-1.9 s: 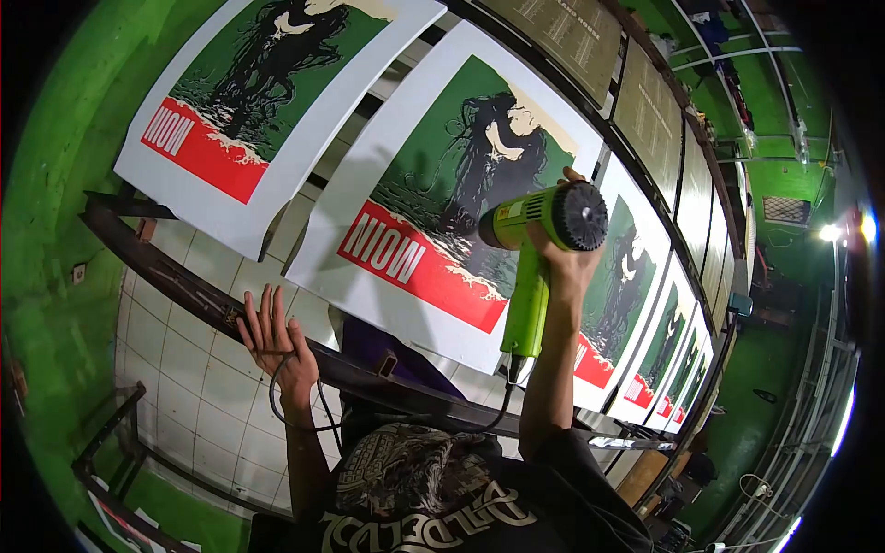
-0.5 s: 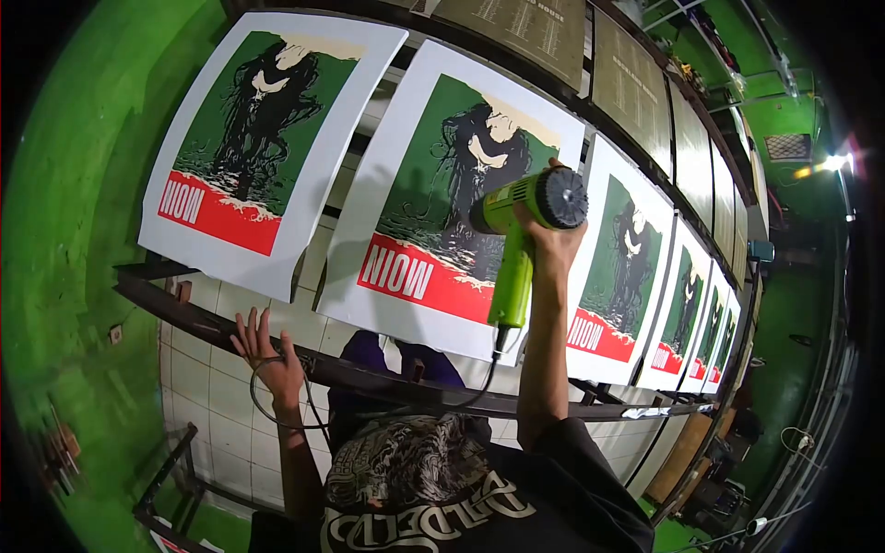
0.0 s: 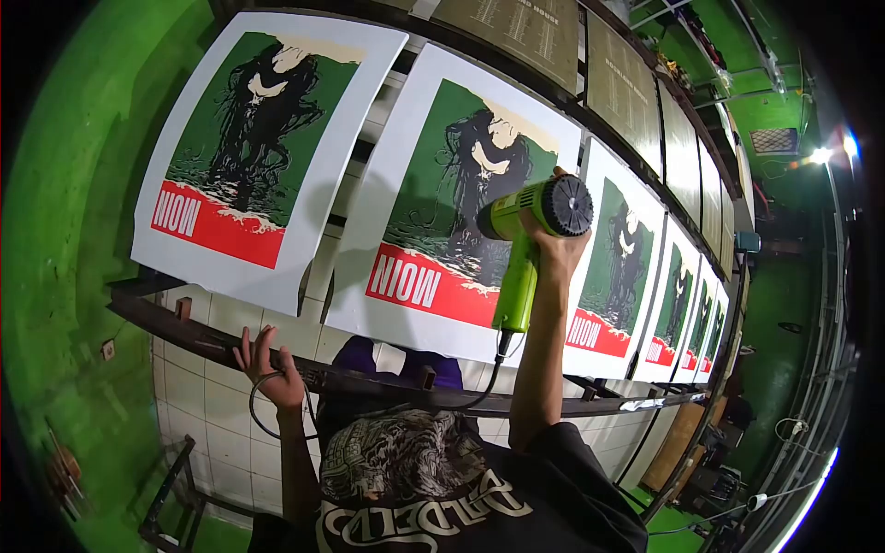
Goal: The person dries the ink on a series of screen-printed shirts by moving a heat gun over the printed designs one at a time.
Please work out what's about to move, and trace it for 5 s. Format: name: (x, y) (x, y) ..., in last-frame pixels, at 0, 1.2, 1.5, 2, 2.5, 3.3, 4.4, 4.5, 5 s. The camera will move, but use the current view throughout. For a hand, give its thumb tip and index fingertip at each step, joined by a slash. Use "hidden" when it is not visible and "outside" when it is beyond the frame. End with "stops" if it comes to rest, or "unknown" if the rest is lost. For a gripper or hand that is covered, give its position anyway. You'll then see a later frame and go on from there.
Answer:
green corded heat gun: (532, 224) (527, 176) (522, 165) (523, 156) (517, 144) (514, 135) (506, 119) stops
left hand: (283, 347)/(274, 328) (278, 341)/(277, 328) (278, 343)/(276, 330) (276, 342)/(274, 331) (276, 340)/(274, 330) (274, 341)/(273, 331) (268, 333)/(238, 317) stops
right hand: (522, 215)/(558, 177) (530, 162)/(567, 132) (525, 154)/(566, 122) (527, 141)/(566, 115) (518, 124)/(554, 102) (522, 112)/(546, 100) (513, 94)/(532, 87) (507, 95)/(525, 86) (507, 89)/(525, 78)

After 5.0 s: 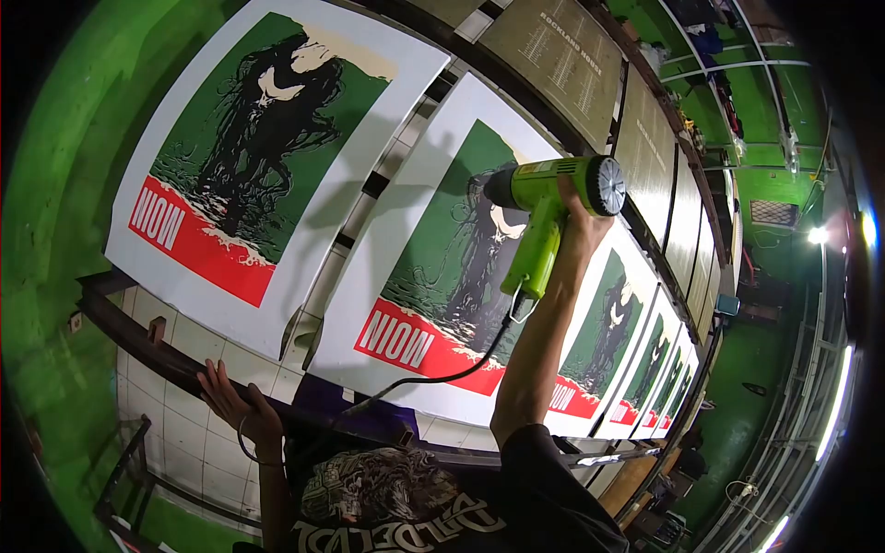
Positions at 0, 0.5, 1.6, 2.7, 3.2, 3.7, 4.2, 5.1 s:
green corded heat gun: (549, 200) (544, 195) (537, 186) (565, 192) (570, 196) (568, 196) (565, 197) (572, 190)
right hand: (562, 177)/(582, 164) (557, 173)/(579, 158) (546, 162)/(563, 149) (581, 169)/(599, 159) (583, 176)/(603, 162) (574, 177)/(593, 160) (579, 179)/(595, 163) (583, 171)/(597, 161)

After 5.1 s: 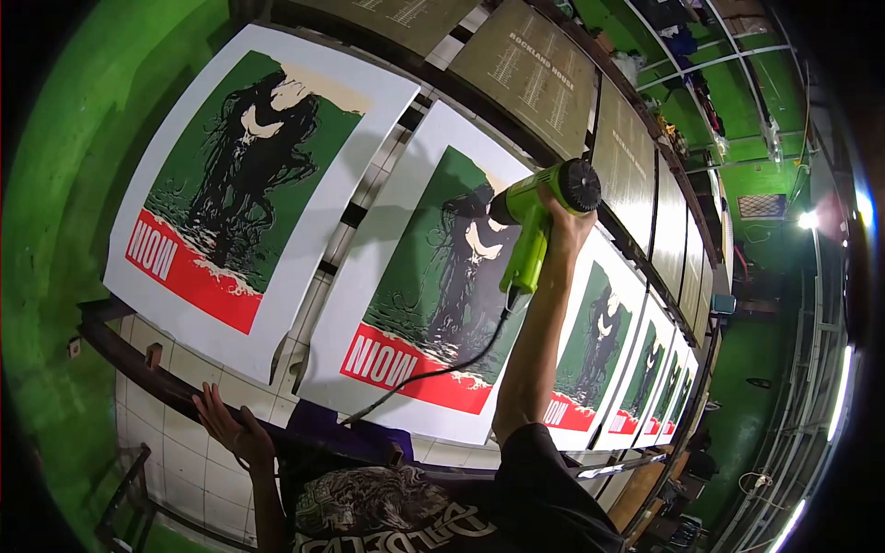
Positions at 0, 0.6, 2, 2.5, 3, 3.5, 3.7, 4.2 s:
green corded heat gun: (536, 206) (541, 201) (544, 187) (539, 189) (530, 192) stops
right hand: (545, 187)/(560, 175) (551, 184)/(565, 171) (552, 163)/(568, 154) (546, 170)/(561, 157) (533, 172)/(547, 157) (534, 174)/(548, 158) (534, 175)/(548, 159) (541, 179)/(554, 164)

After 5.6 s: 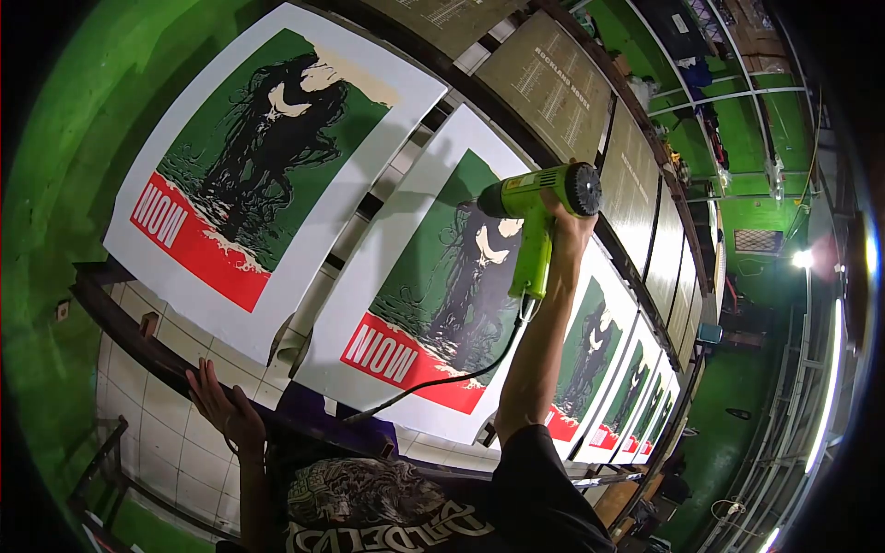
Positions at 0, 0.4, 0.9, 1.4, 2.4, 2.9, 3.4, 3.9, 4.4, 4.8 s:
green corded heat gun: (536, 207) (534, 208) (533, 210) (524, 216) (521, 212) (522, 212) (521, 211) stops
right hand: (548, 192)/(569, 172) (542, 196)/(568, 163) (540, 197)/(569, 171) (520, 200)/(602, 184) (527, 189)/(575, 182) (531, 191)/(572, 179) (533, 191)/(582, 177) (527, 188)/(565, 174) (527, 189)/(565, 172) (524, 190)/(553, 174)

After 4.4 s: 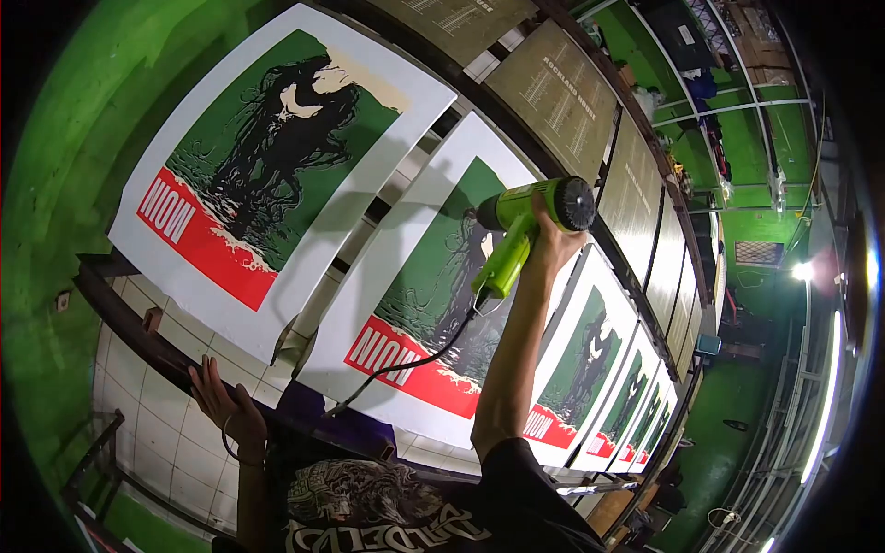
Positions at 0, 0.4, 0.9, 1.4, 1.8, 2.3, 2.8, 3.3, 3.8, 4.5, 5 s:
green corded heat gun: (527, 218) (522, 218) (528, 220) (541, 229) (541, 232) (550, 234) (552, 239) (552, 242) (555, 248) (547, 243) (539, 244)
right hand: (535, 199)/(571, 183) (533, 200)/(560, 185) (538, 203)/(573, 185) (553, 208)/(578, 196) (559, 210)/(575, 203) (565, 212)/(582, 207) (567, 218)/(584, 214) (570, 221)/(587, 217) (570, 227)/(585, 221) (565, 222)/(584, 213) (549, 226)/(574, 213)

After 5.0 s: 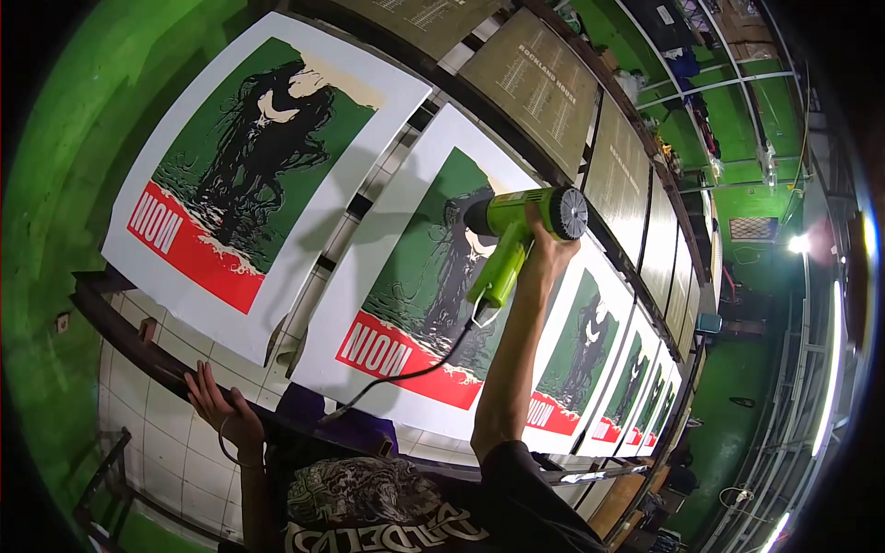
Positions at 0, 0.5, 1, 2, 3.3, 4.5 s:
green corded heat gun: (519, 225) (518, 228) (520, 228) (536, 223) (541, 223) (532, 241)
right hand: (527, 207)/(552, 193) (526, 206)/(546, 197) (533, 206)/(553, 200) (546, 200)/(562, 194) (555, 201)/(572, 196) (547, 221)/(564, 213)

